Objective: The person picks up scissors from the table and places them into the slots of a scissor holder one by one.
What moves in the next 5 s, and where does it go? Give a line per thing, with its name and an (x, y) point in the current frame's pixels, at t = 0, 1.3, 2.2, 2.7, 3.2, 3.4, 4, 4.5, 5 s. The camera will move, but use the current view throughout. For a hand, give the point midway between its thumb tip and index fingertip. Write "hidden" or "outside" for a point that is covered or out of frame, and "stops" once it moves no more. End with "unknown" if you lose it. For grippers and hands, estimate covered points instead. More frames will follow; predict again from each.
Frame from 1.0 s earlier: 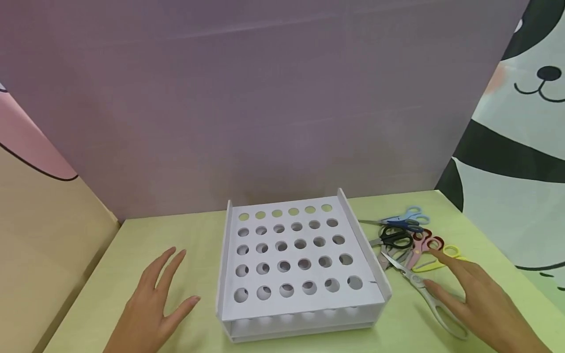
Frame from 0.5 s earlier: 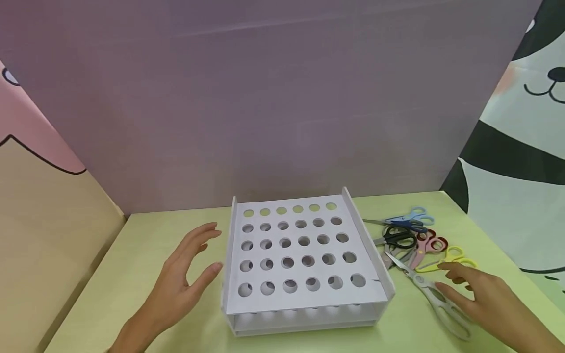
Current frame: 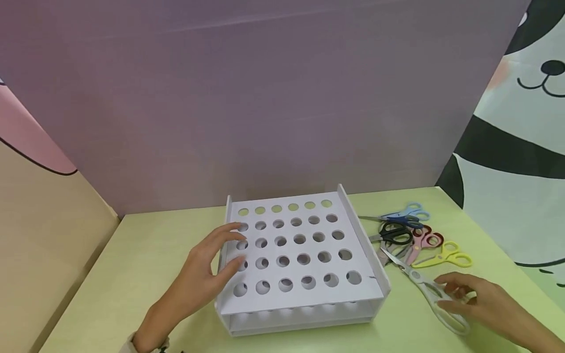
white scissors: (418, 278) (419, 284) (421, 261) (426, 258) (425, 245) (424, 244) (413, 225) (401, 204) (387, 184)
right hand: (440, 286) (451, 308) (459, 267) (465, 255) (463, 239) (460, 230) (449, 208) (438, 185) (423, 161)

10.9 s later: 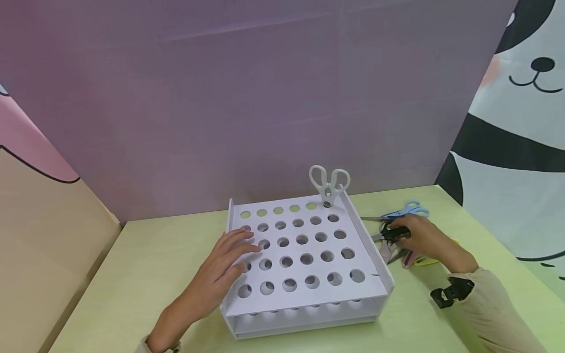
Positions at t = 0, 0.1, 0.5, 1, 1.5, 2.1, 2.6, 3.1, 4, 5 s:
black scissors: (387, 235) (387, 235) (387, 236) (387, 231) (385, 224) (383, 218) (384, 215) (381, 212) (376, 212) (385, 201)
right hand: (399, 234) (399, 234) (399, 236) (400, 236) (397, 226) (397, 217) (396, 208) (400, 197) (394, 200) (410, 189)

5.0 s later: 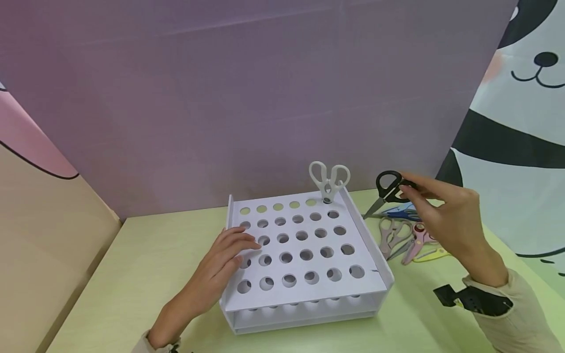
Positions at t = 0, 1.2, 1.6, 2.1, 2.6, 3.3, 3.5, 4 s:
black scissors: (385, 197) (378, 189) (353, 185) (326, 180) (310, 177) (293, 176) (292, 180) (293, 191)
right hand: (410, 185) (408, 177) (380, 171) (349, 163) (328, 160) (304, 158) (300, 162) (299, 174)

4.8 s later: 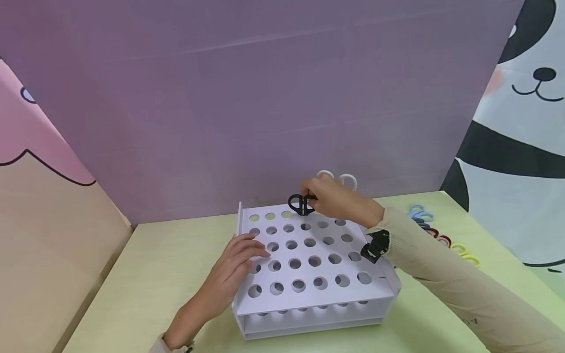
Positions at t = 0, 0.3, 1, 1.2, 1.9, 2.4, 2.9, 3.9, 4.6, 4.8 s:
right hand: (315, 200) (316, 196) (319, 193) (321, 194) (346, 197) (362, 201) (382, 204) (408, 214) (406, 234) (406, 238)

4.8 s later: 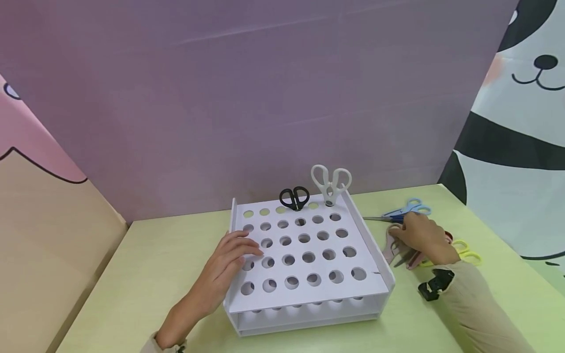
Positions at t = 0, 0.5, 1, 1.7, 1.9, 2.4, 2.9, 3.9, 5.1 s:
pale pink scissors: (389, 251) (393, 255) (396, 253) (398, 231) (398, 229) (398, 222) (394, 210) (396, 193) (366, 189)
right hand: (403, 232) (406, 235) (403, 222) (406, 197) (407, 196) (408, 192) (409, 186) (417, 174) (388, 168)

